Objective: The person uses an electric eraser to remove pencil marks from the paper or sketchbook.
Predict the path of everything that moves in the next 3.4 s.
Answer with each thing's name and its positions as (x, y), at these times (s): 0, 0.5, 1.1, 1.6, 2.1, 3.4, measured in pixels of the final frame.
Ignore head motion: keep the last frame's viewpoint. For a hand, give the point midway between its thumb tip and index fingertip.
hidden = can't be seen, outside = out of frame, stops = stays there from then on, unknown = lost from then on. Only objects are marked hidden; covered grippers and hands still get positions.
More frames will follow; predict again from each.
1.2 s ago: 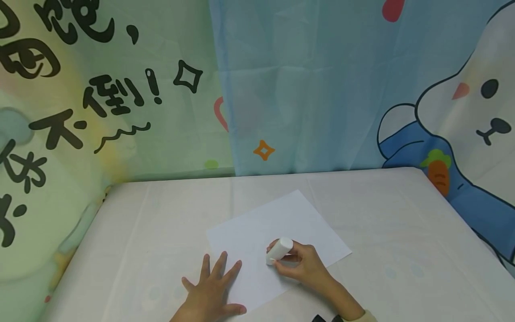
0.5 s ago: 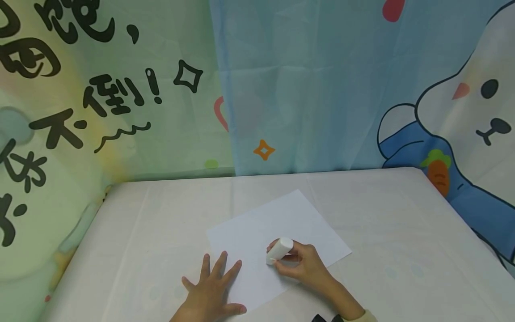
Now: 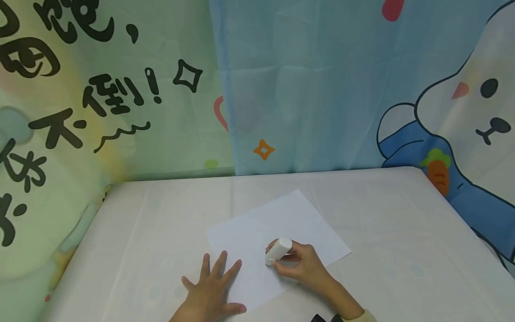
white electric eraser: (278, 250) (283, 246) (289, 240) (297, 235) (303, 231) (325, 217)
right hand: (287, 248) (291, 245) (296, 239) (303, 234) (309, 229) (332, 214)

